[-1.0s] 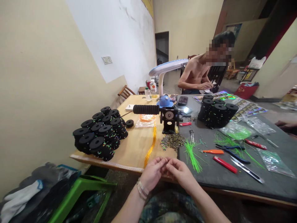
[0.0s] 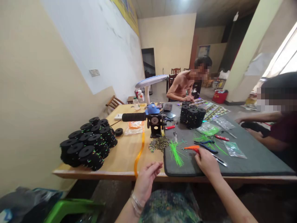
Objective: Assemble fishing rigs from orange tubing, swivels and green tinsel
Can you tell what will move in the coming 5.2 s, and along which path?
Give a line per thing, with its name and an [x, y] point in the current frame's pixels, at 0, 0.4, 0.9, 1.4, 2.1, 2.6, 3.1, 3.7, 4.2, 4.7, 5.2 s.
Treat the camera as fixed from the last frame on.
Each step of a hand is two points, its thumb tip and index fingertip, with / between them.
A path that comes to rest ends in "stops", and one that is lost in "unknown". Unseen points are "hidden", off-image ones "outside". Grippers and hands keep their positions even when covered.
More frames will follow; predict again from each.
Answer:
red lighter: [188, 164] [176, 172] [169, 173] [168, 171] [169, 171] [167, 170] [169, 169] hidden hidden [200, 161] [200, 161]
fishing line with thin green sleeve: [162, 164] [167, 160] [166, 162] [166, 161] [166, 162] [165, 161] [166, 161] hidden hidden [141, 176] [149, 182]
left hand: [158, 163]/[159, 164] [163, 163]/[164, 163] [164, 163]/[165, 163] [164, 162]/[165, 162] [164, 163]/[165, 165] [163, 162]/[164, 163] [164, 163]/[166, 164] [163, 166]/[164, 165] [162, 169]/[163, 169] [137, 176]/[138, 175] [151, 186]/[153, 189]
right hand: [197, 155]/[195, 154] [176, 159]/[171, 176] [168, 161]/[167, 178] [168, 160]/[167, 177] [168, 160]/[167, 175] [167, 159]/[166, 175] [168, 159]/[167, 173] [194, 154]/[193, 160] [192, 158]/[193, 154] [167, 183]/[166, 183] [168, 179]/[169, 187]

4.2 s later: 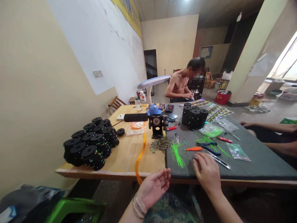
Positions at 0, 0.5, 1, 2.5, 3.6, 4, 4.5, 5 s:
fishing line with thin green sleeve: hidden [143, 177] [150, 183] [159, 164] [155, 161] stops
left hand: [163, 171]/[165, 170] [138, 177]/[140, 176] [152, 187]/[154, 190] [156, 164]/[156, 167] [152, 160]/[153, 163] stops
right hand: [195, 160]/[195, 155] [168, 185]/[167, 185] [169, 180]/[170, 189] [160, 159]/[161, 162] [156, 158]/[159, 165] [152, 163]/[157, 167] [152, 165]/[157, 168] [152, 165]/[157, 168]

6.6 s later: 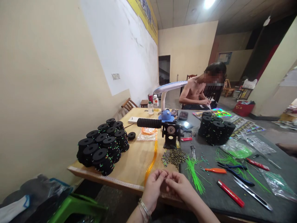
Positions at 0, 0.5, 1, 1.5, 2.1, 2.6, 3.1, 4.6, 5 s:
fishing line with thin green sleeve: [166, 175] [164, 173] [163, 170] [162, 168] [162, 166] [161, 164] [162, 163] [171, 163] [175, 167]
left hand: [166, 171]/[167, 175] [165, 168]/[165, 172] [163, 167]/[164, 170] [162, 165]/[163, 168] [162, 163]/[163, 166] [161, 161]/[162, 164] [161, 160]/[163, 163] [167, 174]/[171, 177] [176, 171]/[176, 168]
right hand: [164, 179]/[169, 182] [162, 176]/[167, 179] [161, 174]/[166, 178] [160, 172]/[165, 174] [161, 170]/[164, 172] [162, 170]/[163, 170] [163, 170]/[163, 170] [172, 156]/[174, 160] [177, 165]/[176, 168]

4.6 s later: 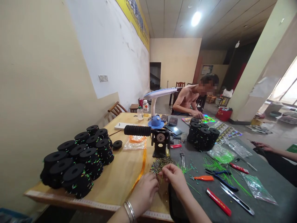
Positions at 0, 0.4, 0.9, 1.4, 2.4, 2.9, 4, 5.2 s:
red lighter: [219, 202] [219, 202] [219, 202] [219, 202] [219, 202] [219, 202] [217, 200] [180, 196]
fishing line with thin green sleeve: [160, 174] [164, 179] [169, 188] [170, 190] [171, 190] [171, 190] [170, 190] [172, 187]
left hand: [155, 187]/[160, 191] [166, 184]/[165, 180] [168, 190]/[169, 193] [169, 191]/[169, 194] [170, 192]/[170, 195] [171, 192]/[170, 195] [168, 191]/[167, 195] [168, 187]/[168, 191]
right hand: [162, 167]/[164, 171] [167, 178]/[165, 180] [173, 193]/[172, 178] [173, 194]/[171, 181] [173, 194]/[171, 180] [173, 194]/[171, 181] [210, 196]/[207, 189] [181, 179]/[177, 202]

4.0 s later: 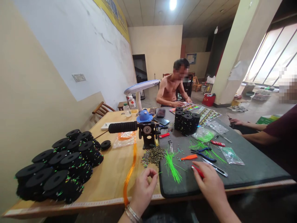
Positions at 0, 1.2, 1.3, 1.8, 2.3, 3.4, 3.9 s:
red lighter: [199, 172] [167, 176] [167, 177] [167, 178] [166, 176] [194, 168] [199, 169]
right hand: [193, 170]/[191, 165] [167, 162]/[166, 181] unknown

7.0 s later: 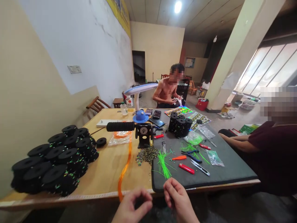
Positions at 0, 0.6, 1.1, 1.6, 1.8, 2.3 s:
fishing line with thin green sleeve: [159, 193] [162, 180] [158, 178] [158, 176] [157, 177] [155, 177]
right hand: [166, 181]/[164, 189] [162, 176]/[162, 185] [158, 176]/[160, 183] [159, 174]/[159, 178] [157, 177]/[159, 182] [154, 177]/[158, 182]

